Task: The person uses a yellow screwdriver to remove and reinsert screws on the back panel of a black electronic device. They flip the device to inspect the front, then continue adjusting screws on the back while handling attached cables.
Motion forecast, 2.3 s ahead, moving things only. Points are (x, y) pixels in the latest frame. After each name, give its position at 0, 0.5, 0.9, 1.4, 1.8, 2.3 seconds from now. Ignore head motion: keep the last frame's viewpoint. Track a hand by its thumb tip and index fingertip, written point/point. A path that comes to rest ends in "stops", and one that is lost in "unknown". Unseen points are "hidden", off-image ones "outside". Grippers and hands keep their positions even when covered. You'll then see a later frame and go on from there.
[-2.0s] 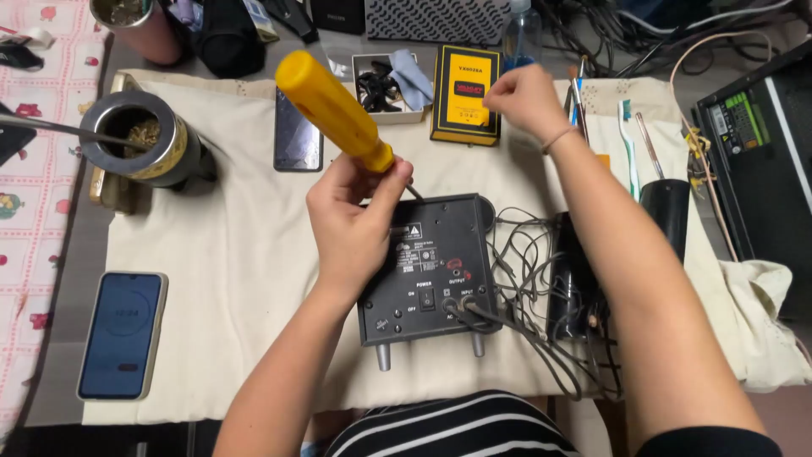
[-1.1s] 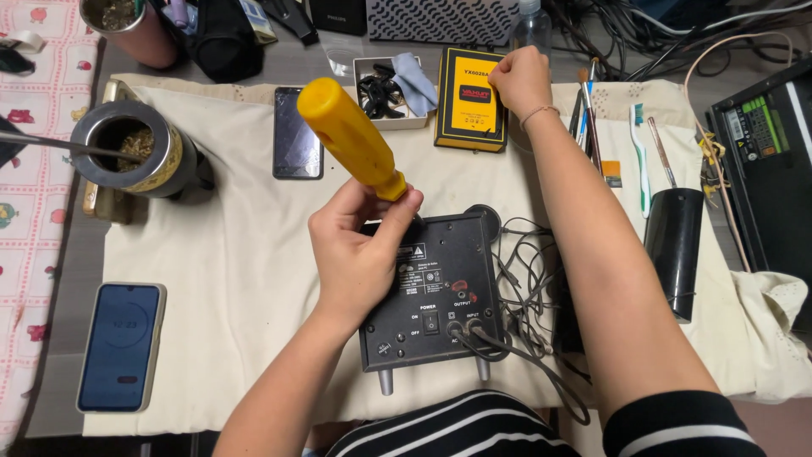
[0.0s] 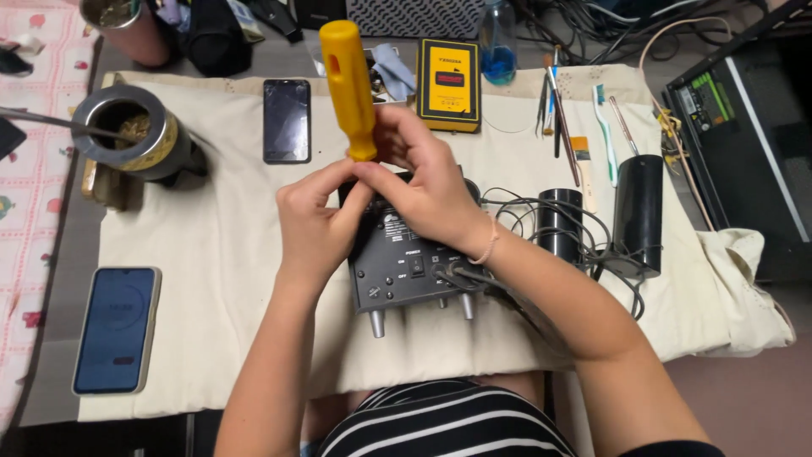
yellow-handled screwdriver: (353, 102) (452, 81) (444, 80) (437, 88) (398, 109) (378, 106)
black subwoofer box: (409, 254) (408, 243) (400, 240) (387, 248) stops
left hand: (368, 172)/(372, 168) (354, 197)/(353, 165) (348, 191)/(354, 168) (310, 151)/(339, 129) (388, 104)/(421, 63) (412, 120)/(338, 73)
right hand: (356, 166)/(359, 108) (413, 127)/(423, 99) (405, 130)/(415, 101) (399, 137)/(408, 109) (375, 154)/(377, 137) (370, 162)/(381, 173)

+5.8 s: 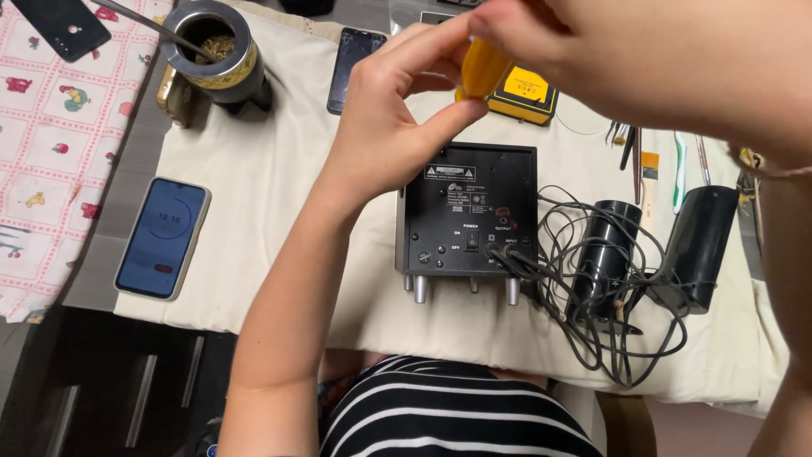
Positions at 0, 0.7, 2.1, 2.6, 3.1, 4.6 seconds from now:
yellow-handled screwdriver: (482, 70) (492, 82) (477, 87) (480, 84) (485, 80) (550, 149)
black subwoofer box: (467, 211) (467, 211) (467, 211) (473, 205) (478, 208) (495, 209)
small black screw: hidden hidden hidden (445, 146) (445, 148) (439, 121)
left hand: (475, 108)/(486, 17) (458, 129)/(493, 90) (451, 142)/(464, 132) (429, 147)/(448, 127) (441, 152)/(451, 142) (442, 126)/(435, 121)
right hand: (492, 12)/(564, 52) (503, 45)/(504, 26) unknown

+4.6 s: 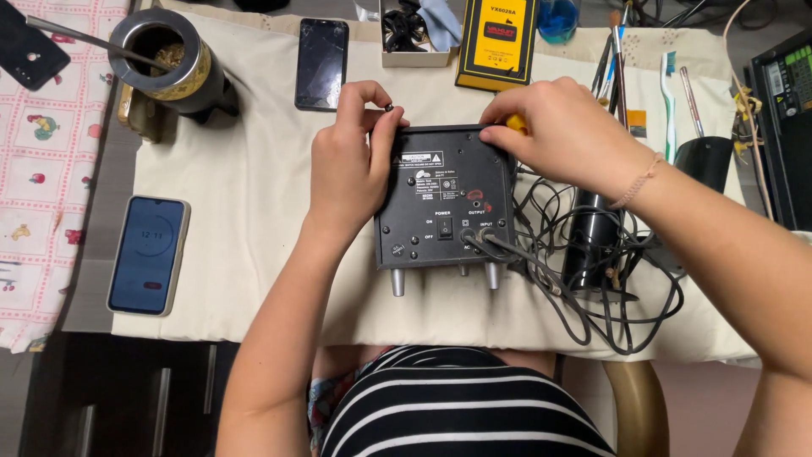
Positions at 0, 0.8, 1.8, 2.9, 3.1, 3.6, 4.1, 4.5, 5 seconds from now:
yellow-handled screwdriver: (515, 123) (587, 171) (600, 170) (579, 138) (574, 137) (563, 149) (606, 303) (584, 293) (525, 126)
black subwoofer box: (445, 197) (466, 207) (483, 208) (476, 204) (472, 202) (469, 195) (456, 205) (452, 197) (455, 209)
tangled black cables: (586, 264) (586, 264) (586, 264) (586, 264) (586, 264) (586, 264) (583, 255) (590, 245) (564, 278)
small black screw: (388, 108) hidden hidden hidden hidden hidden hidden hidden (430, 110)
left hand: (392, 114)/(384, 109) (389, 137)/(384, 135) (367, 172)/(370, 177) (352, 187)/(352, 187) (349, 188)/(350, 187) (357, 159)/(358, 160) (359, 159)/(358, 158) (360, 158)/(360, 158) (433, 116)/(401, 78)
right hand: (484, 132)/(486, 130) (535, 125)/(522, 128) (562, 125)/(547, 121) (551, 118)/(538, 119) (547, 118)/(532, 120) (545, 129)/(526, 126) (496, 282)/(478, 270) (493, 271)/(478, 279) (455, 128)/(453, 88)

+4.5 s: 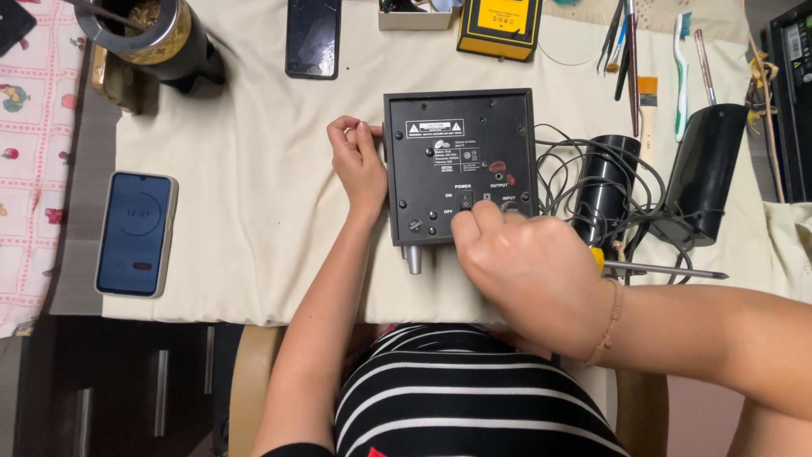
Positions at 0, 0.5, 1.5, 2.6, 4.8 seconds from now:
yellow-handled screwdriver: (601, 263) (552, 73) (562, 7) (510, 38) (397, 62)
black subwoofer box: (459, 165) (470, 170) (453, 157) (449, 162) (436, 168)
tangled black cables: (603, 216) (579, 239) stops
small black screw: hidden (442, 58) (528, 11) hidden hidden
left hand: (359, 126)/(359, 127) (445, 67)/(411, 18) (410, 72)/(419, 61) (393, 178)/(377, 126) (391, 107)/(387, 110)
right hand: (504, 243)/(489, 251) (472, 76)/(470, 29) (535, 17)/(531, 3) outside (402, 44)/outside

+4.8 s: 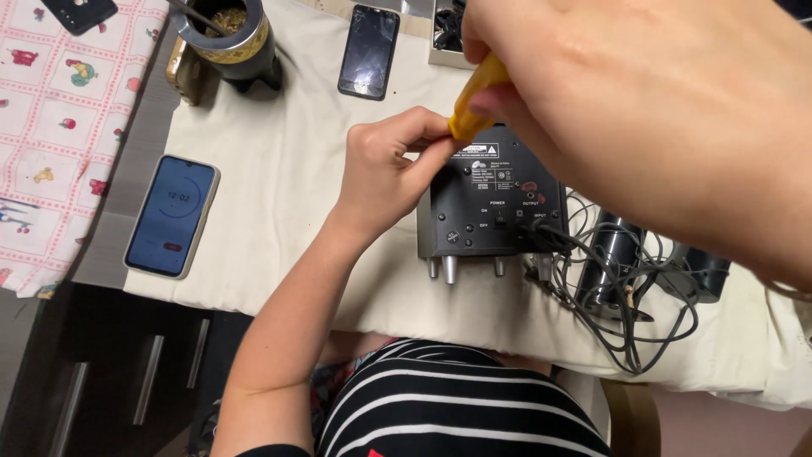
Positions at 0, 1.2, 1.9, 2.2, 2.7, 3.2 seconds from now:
yellow-handled screwdriver: (477, 104) (492, 85) (481, 128) (490, 99) (478, 138) (479, 128)
left hand: (456, 139)/(454, 141) (469, 188)/(437, 112) (469, 187)/(440, 114) (469, 188)/(440, 114) (453, 170)/(458, 132) (447, 157)/(458, 153)
right hand: (494, 93)/(515, 52) (508, 87)/(514, 49) (449, 121)/(539, 108) (480, 126)/(508, 104) (522, 143)/(520, 143) (469, 87)/(565, 72)

